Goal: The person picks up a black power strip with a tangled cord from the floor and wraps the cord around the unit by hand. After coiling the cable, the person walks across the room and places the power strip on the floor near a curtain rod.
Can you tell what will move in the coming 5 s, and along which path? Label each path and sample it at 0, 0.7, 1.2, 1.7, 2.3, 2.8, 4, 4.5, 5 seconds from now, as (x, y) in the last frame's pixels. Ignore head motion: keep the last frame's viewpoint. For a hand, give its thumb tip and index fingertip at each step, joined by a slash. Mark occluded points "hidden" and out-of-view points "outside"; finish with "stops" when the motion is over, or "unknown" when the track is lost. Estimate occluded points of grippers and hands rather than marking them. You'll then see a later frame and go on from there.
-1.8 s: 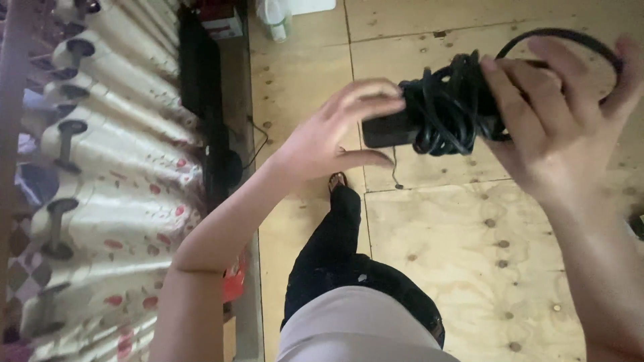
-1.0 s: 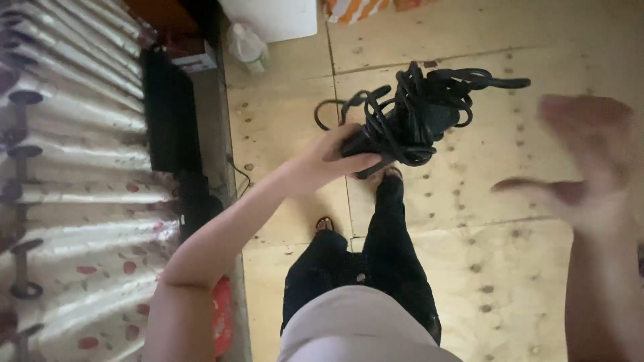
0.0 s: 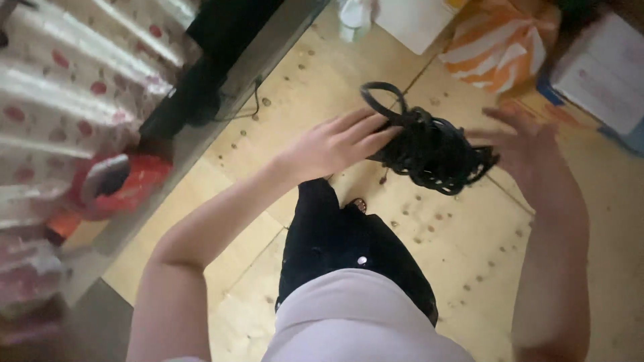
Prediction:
black power strip with cord: (433, 151) (421, 131) (428, 156) (511, 111) outside outside outside outside hidden
left hand: (377, 142)/(396, 128) (380, 117)/(387, 68) (382, 144)/(401, 117) (450, 125)/(478, 89) (638, 7)/outside unknown
right hand: (547, 124)/(481, 113) (463, 155)/(465, 98) (465, 186)/(493, 105) outside/(618, 69) outside unknown

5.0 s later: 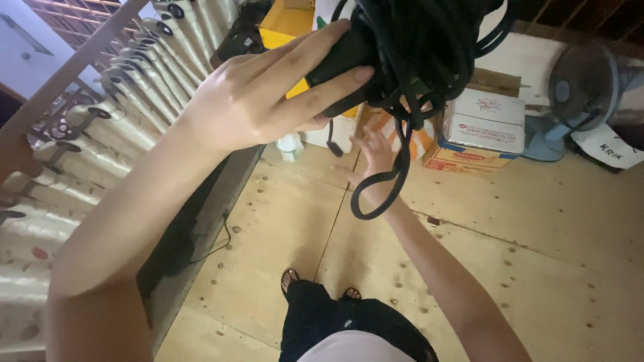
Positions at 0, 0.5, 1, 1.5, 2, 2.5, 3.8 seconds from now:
black power strip with cord: (408, 45) (380, 38) (399, 37) (402, 45) (311, 103) (344, 231) (209, 230)
left hand: (333, 118)/(358, 71) (322, 109)/(336, 60) (335, 110)/(358, 52) (342, 113)/(356, 58) (298, 135)/(300, 96) (295, 238)/(303, 207) (210, 247)/(205, 239)
right hand: (330, 167)/(347, 136) (363, 174)/(368, 171) (325, 192)/(353, 154) (335, 182)/(350, 177) (475, 161)/(475, 163) (375, 161)/(368, 145) (217, 225)/(210, 243)

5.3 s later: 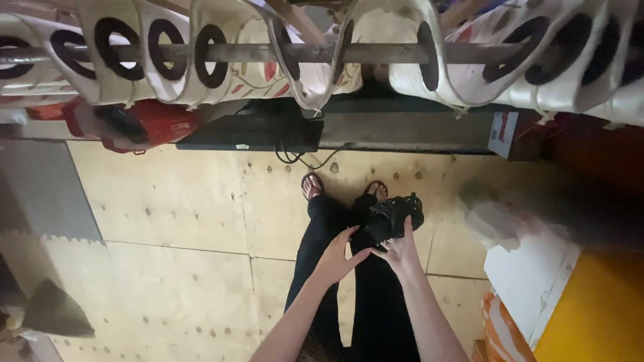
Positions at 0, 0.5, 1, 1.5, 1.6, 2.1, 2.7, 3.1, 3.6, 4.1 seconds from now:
black power strip with cord: (392, 218) (381, 208) (379, 206) (389, 185) (390, 186) (393, 189) (387, 185) (377, 165) (375, 136) (377, 126)
left hand: (371, 250)/(359, 227) (350, 239)/(340, 229) (344, 238)/(335, 230) (339, 233)/(331, 227) (338, 232)/(331, 227) (330, 221)/(326, 220) (325, 224)/(323, 221) (320, 214)/(320, 208) (316, 174)/(319, 171) (314, 178)/(316, 170)
right hand: (410, 215)/(386, 219) (396, 203)/(374, 211) (391, 200)/(377, 215) (393, 174)/(392, 192) (393, 175)/(397, 193) (394, 177)/(403, 195) (386, 176)/(397, 191) (373, 149)/(380, 166) (375, 127)/(366, 141) (379, 125)/(382, 137)

